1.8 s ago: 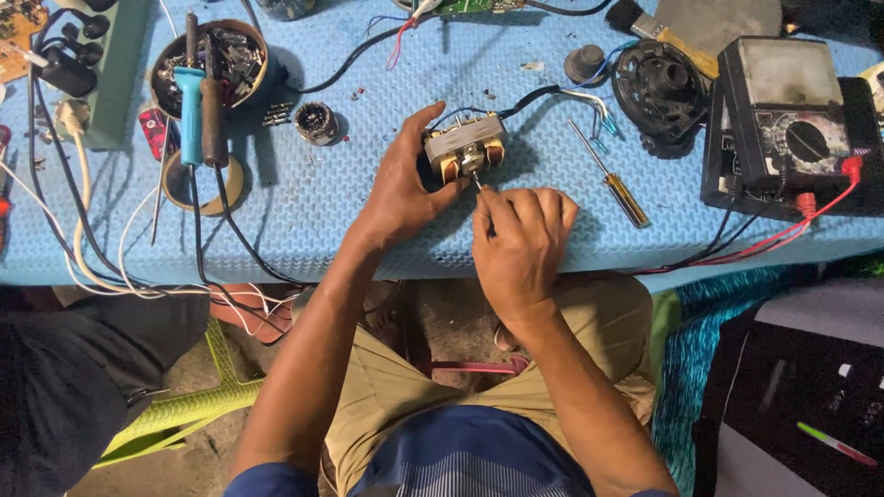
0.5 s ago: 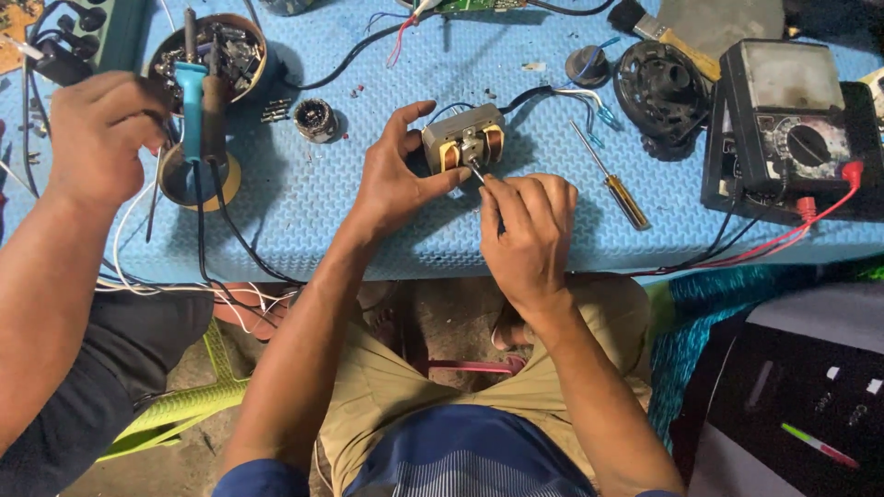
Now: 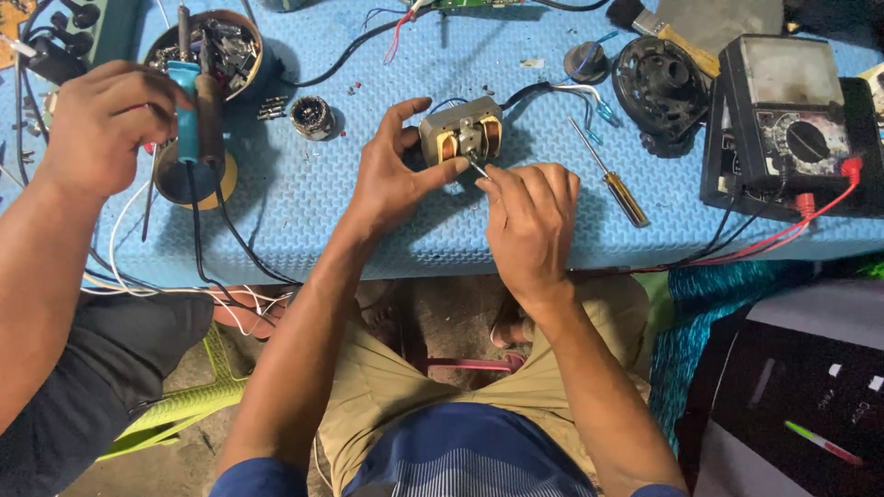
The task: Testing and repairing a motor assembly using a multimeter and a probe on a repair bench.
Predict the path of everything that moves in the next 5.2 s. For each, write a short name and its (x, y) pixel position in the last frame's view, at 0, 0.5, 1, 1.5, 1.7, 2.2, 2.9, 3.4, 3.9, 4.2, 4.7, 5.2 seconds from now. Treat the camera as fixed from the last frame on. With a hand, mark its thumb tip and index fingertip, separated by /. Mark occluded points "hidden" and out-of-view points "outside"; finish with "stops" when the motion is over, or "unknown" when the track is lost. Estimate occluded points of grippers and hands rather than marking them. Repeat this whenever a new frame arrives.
right hand: (479, 173)/(488, 173) (481, 169)/(485, 172) (473, 172)/(480, 178) (486, 177)/(493, 179) (479, 182)/(483, 185) (468, 181)/(466, 184) (473, 177)/(475, 174) (470, 174)/(476, 176) (478, 175)/(477, 174) (480, 175)/(486, 179) (495, 169)/(496, 169) (525, 147)/(515, 158)

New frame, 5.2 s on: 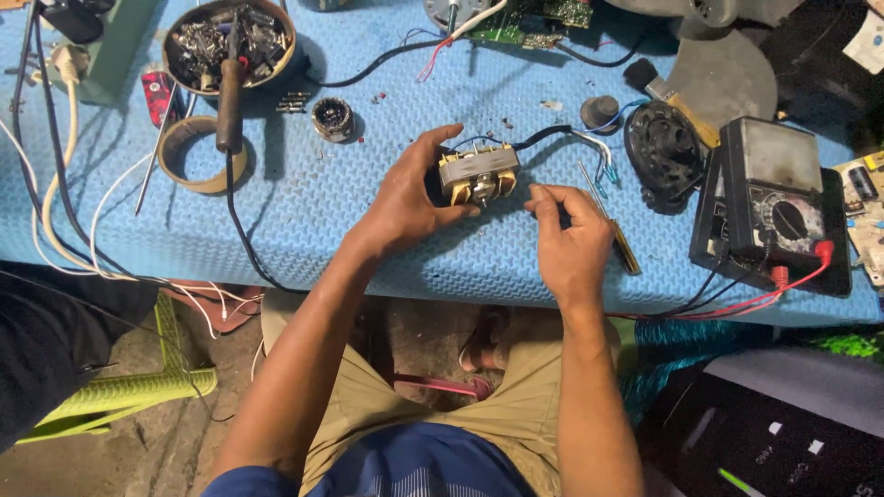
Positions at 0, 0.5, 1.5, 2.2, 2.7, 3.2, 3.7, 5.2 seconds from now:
small motor with copper coils and wire leads: (478, 173) (479, 172) (480, 170) (491, 203) (490, 199) (482, 196) stops
left hand: (474, 212)/(460, 120) (480, 220)/(462, 125) (484, 213)/(460, 137) (484, 238)/(480, 180) (481, 240)/(470, 162) (474, 230)/(462, 178) (468, 222)/(465, 184) (464, 218)/(472, 186)
right hand: (541, 188)/(530, 196) (527, 192)/(529, 190) (507, 191)/(535, 144) (515, 217)/(529, 196) (516, 220)/(534, 194) (530, 175)/(522, 175) (527, 168)/(518, 166) (524, 181)/(524, 174)

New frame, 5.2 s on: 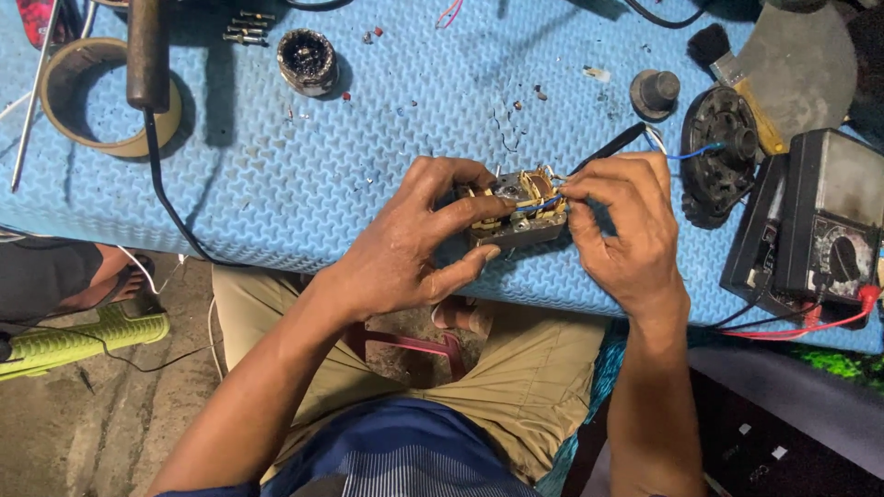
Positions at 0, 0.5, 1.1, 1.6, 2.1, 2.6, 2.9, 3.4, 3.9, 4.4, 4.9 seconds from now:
small motor with copper coils and wire leads: (518, 210) (520, 211) (522, 213) (523, 218) (516, 220) (516, 217) (517, 215) (516, 212) (515, 211) (515, 212) (517, 184)
left hand: (493, 250)/(506, 207) (493, 249)/(510, 204) (500, 257)/(512, 207) (500, 264)/(511, 207) (477, 256)/(506, 200) (482, 257)/(508, 200) (478, 254)/(510, 201) (482, 245)/(510, 202) (487, 242)/(501, 192) (485, 251)/(498, 189) (498, 218)/(499, 152)
right hand: (573, 204)/(569, 188) (576, 204)/(569, 187) (590, 207)/(561, 198) (589, 219)/(589, 200) (516, 267)/(557, 223) (516, 262)/(546, 231) (518, 260)/(540, 246) (512, 260)/(534, 249) (509, 260)/(542, 252) (511, 260)/(539, 251) (524, 235)/(531, 213)

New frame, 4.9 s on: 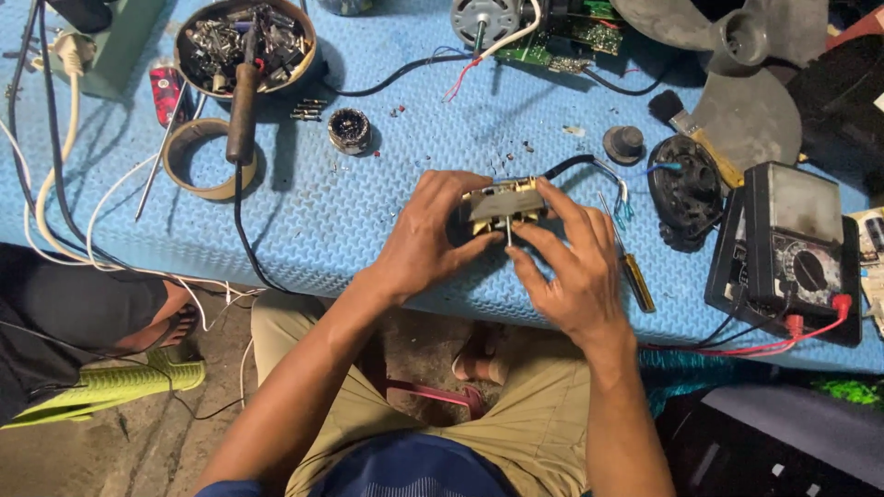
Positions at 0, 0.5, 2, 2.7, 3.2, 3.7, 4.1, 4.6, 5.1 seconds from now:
right hand: (510, 244)/(515, 227) (513, 218)/(521, 214) (561, 215)/(561, 213) (555, 218)/(553, 216) (553, 220)/(550, 218) (550, 220)/(548, 220) (547, 222)/(549, 221) (549, 221)/(541, 227) (535, 227)/(536, 229)

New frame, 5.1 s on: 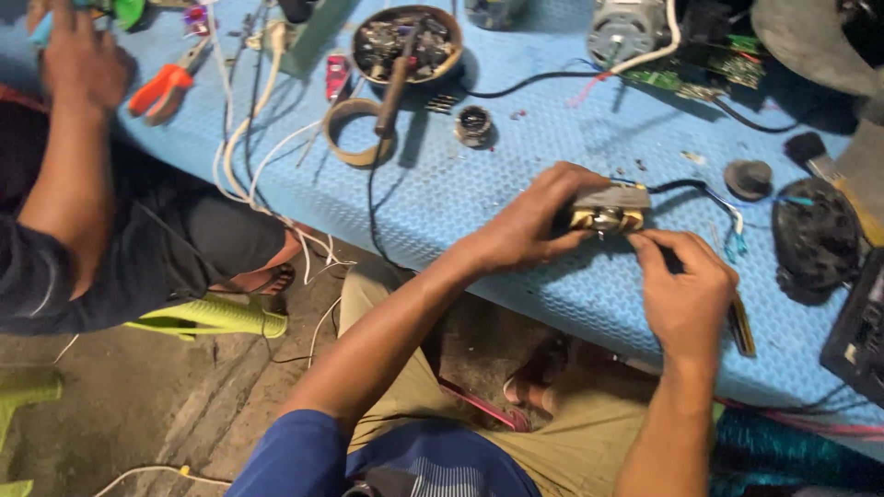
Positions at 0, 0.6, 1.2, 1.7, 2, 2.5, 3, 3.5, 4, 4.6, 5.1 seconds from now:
left hand: (587, 234)/(607, 186) (589, 236)/(605, 187) (590, 233)/(606, 185) (593, 236)/(613, 182) (598, 232)/(611, 175) (605, 231)/(613, 177) (604, 235)/(615, 181) (598, 237)/(617, 181) (600, 234)/(619, 181) (593, 231)/(615, 183) (591, 230)/(614, 187)
right hand: (639, 236)/(640, 237) (651, 232)/(648, 229) (646, 234)/(646, 228) (654, 230)/(648, 229) (655, 232)/(652, 232) (651, 235)/(655, 230) (653, 240)/(655, 237) (663, 239)/(656, 237) (626, 249)/(633, 245) (610, 238)/(615, 241) (610, 235)/(617, 243)

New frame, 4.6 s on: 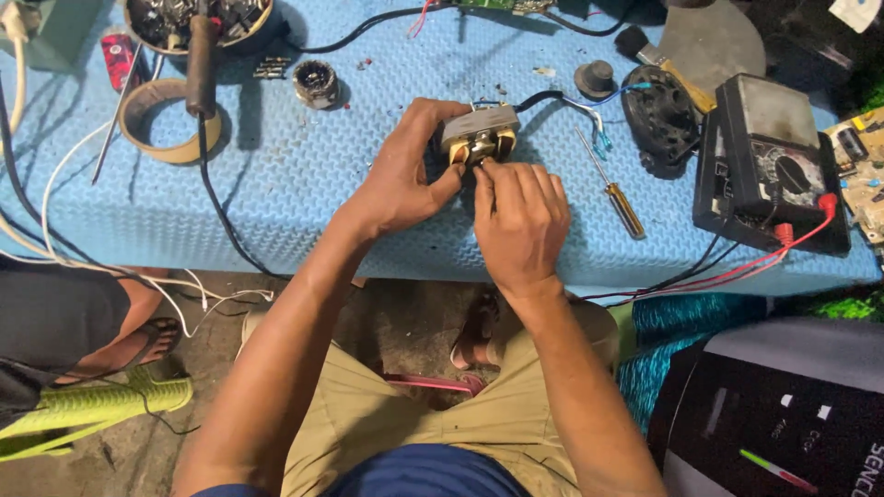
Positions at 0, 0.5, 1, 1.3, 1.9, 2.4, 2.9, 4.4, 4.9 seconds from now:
right hand: (479, 164)/(484, 166) (478, 163)/(488, 168) (476, 167)/(486, 183) (478, 165)/(488, 186) (479, 166)/(487, 186) (476, 176)/(488, 182) (483, 177)/(487, 185) (465, 247)/(479, 205) (462, 248)/(477, 209)

